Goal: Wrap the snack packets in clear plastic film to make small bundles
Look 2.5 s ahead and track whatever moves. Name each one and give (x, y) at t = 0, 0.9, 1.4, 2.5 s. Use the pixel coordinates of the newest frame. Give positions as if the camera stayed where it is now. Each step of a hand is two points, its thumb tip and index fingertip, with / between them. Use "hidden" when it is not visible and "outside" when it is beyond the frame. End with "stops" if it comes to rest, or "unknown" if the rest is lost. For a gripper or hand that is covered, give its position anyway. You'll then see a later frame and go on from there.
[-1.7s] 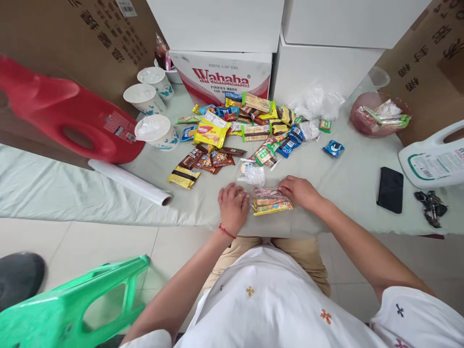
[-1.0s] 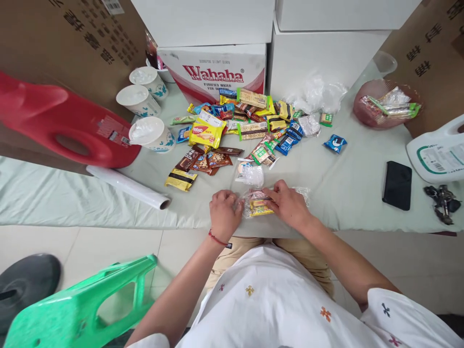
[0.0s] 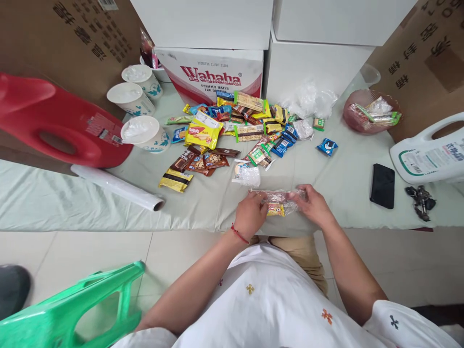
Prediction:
film-wrapped yellow snack bundle: (276, 203) (260, 203) (267, 198) (269, 206)
left hand: (264, 204)/(268, 200) (251, 210)/(261, 200) (260, 212)/(270, 197) (268, 199)/(268, 193)
right hand: (292, 194)/(296, 193) (264, 213)/(262, 194) (273, 214)/(264, 204) (267, 215)/(270, 183)

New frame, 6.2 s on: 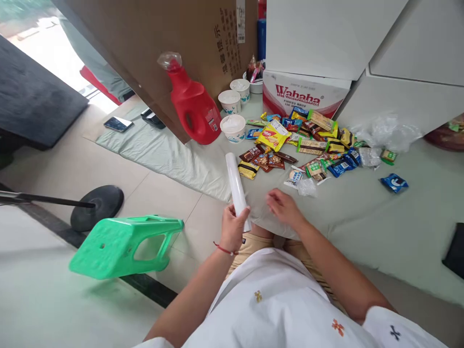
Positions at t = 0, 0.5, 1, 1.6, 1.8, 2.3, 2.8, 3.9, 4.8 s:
roll of clear plastic film: (238, 191) (250, 200) (265, 191) (293, 199) (298, 199) (293, 196) (286, 194) (297, 201) (285, 213)
left hand: (249, 203)/(239, 204) (267, 217)/(254, 213) (278, 226)/(264, 212) (297, 221)/(286, 216) (294, 214)/(291, 217) (289, 210)/(288, 213) (285, 206)/(283, 212) unknown
right hand: (267, 195)/(269, 201) (257, 198)/(264, 206) (269, 209)/(279, 216) (310, 215)/(305, 220) (304, 228)/(305, 236) (307, 224)/(304, 232) (306, 223)/(302, 232) (306, 193)/(302, 201) (415, 182)/(406, 191)

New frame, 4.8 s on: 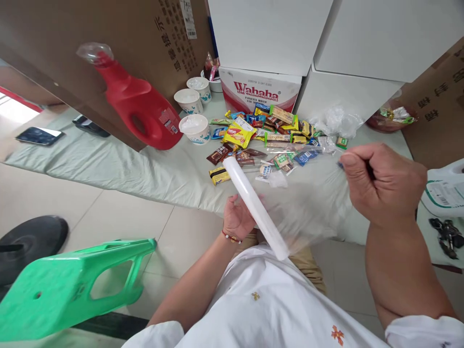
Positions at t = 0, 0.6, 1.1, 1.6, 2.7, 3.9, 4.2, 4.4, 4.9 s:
roll of clear plastic film: (255, 208) (254, 203) (275, 208) (274, 211) (175, 181) stops
sheet of clear plastic film: (304, 208) (323, 198) (330, 209) (335, 211) (319, 203) (317, 200) stops
blue snack packet: (305, 157) (305, 157) (305, 157) (305, 157) (305, 157) (305, 157) (310, 162) (317, 144) (330, 159)
blue snack packet: (315, 147) (315, 147) (315, 147) (315, 147) (315, 147) (314, 147) (313, 144) (313, 144) (320, 157)
left hand: (244, 192)/(256, 193) (267, 196)/(256, 187) (293, 197)/(279, 192) (293, 190)/(279, 191) (187, 158)/(170, 158) (288, 203)/(289, 187) stops

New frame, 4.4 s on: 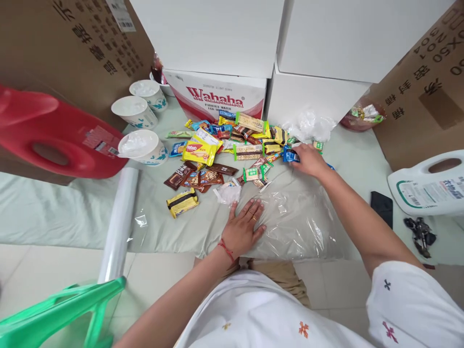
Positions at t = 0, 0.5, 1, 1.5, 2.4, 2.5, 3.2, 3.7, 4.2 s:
blue snack packet with white logo: (330, 167) (325, 169) (319, 171) (309, 226) (295, 225) (296, 225) (304, 240) (291, 219) (294, 218)
blue snack packet: (291, 156) (304, 178) (294, 211) (294, 211) (304, 196) (301, 202) (302, 206) (295, 211) (290, 209)
blue snack packet: (289, 154) (294, 174) (285, 210) stops
left hand: (265, 226)/(266, 206) (264, 225)/(265, 204) (260, 223)/(259, 202) (260, 223)/(260, 201) (290, 233)/(297, 225) (293, 234)/(294, 219) (297, 246)/(305, 244) (289, 217)/(290, 212) (291, 221)/(281, 188)
right hand: (290, 165)/(291, 154) (298, 186)/(290, 171) (322, 185)/(310, 169) (311, 229)/(299, 212) (303, 204)/(295, 191) (302, 208)/(294, 192) (303, 212)/(298, 199) (312, 208)/(299, 191) (291, 197)/(287, 196)

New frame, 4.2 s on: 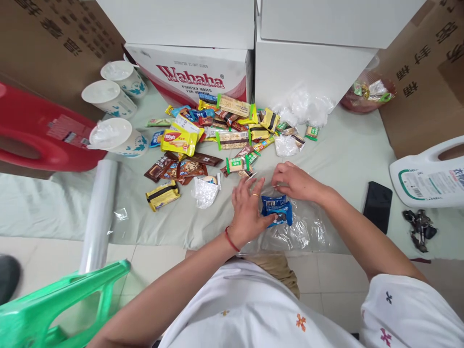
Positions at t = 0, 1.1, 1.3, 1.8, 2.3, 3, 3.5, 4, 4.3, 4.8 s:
sheet of clear plastic film: (284, 213) (291, 221) (297, 222) (281, 228) (287, 230) (299, 231) (300, 216) (292, 224) (288, 225) (289, 220)
blue snack packet with white logo: (278, 212) (276, 211) (279, 212) (275, 218) (277, 223) (296, 225) (296, 215) (291, 218) (288, 220) (289, 216)
blue snack packet: (274, 202) (274, 204) (277, 205) (275, 213) (277, 220) (296, 222) (297, 212) (292, 216) stops
blue snack packet: (269, 206) (272, 209) (274, 209) (272, 217) (274, 222) (293, 225) (293, 215) (289, 220) (285, 222) (289, 216)
left hand: (275, 215)/(265, 180) (268, 222)/(272, 224) (268, 222)/(272, 224) (255, 233)/(263, 233) (269, 232)/(269, 233) (288, 242)/(293, 241) (291, 237)/(303, 226) (274, 248)/(294, 242) (257, 244)/(281, 240) (291, 222)/(285, 221)
right hand: (277, 189)/(273, 188) (304, 232)/(297, 232) (328, 209)/(324, 204) (282, 223)/(271, 203) (293, 224)/(275, 218) (319, 234)/(308, 215) (307, 200)/(307, 200) (293, 230)/(289, 211) (295, 233)/(287, 211) (299, 236)/(282, 215)

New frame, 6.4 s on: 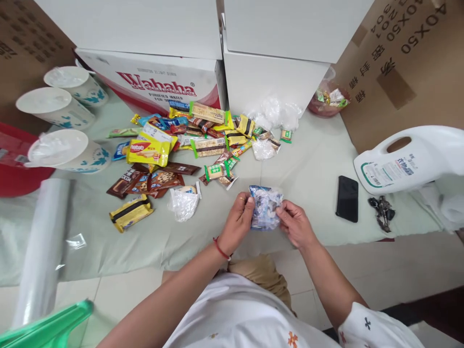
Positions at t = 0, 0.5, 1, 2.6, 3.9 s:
sheet of clear plastic film: (265, 208) (299, 137) (326, 82) stops
blue snack packet with white logo: (265, 208) (299, 137) (326, 82) stops
blue snack packet: (265, 208) (299, 137) (326, 82) stops
blue snack packet: (265, 208) (299, 137) (326, 82) stops
small crumpled wad of film: (183, 204) (183, 204) (183, 204) (178, 201) (221, 207)
small crumpled wad of film: (264, 149) (264, 149) (261, 150) (259, 109) (219, 206)
large crumpled clump of film: (276, 114) (276, 114) (276, 114) (254, 109) (222, 207)
left hand: (254, 197)/(255, 204) (130, 252)/(137, 246) (120, 283)/(93, 315) (179, 208)/(179, 202) (220, 210)/(225, 201)

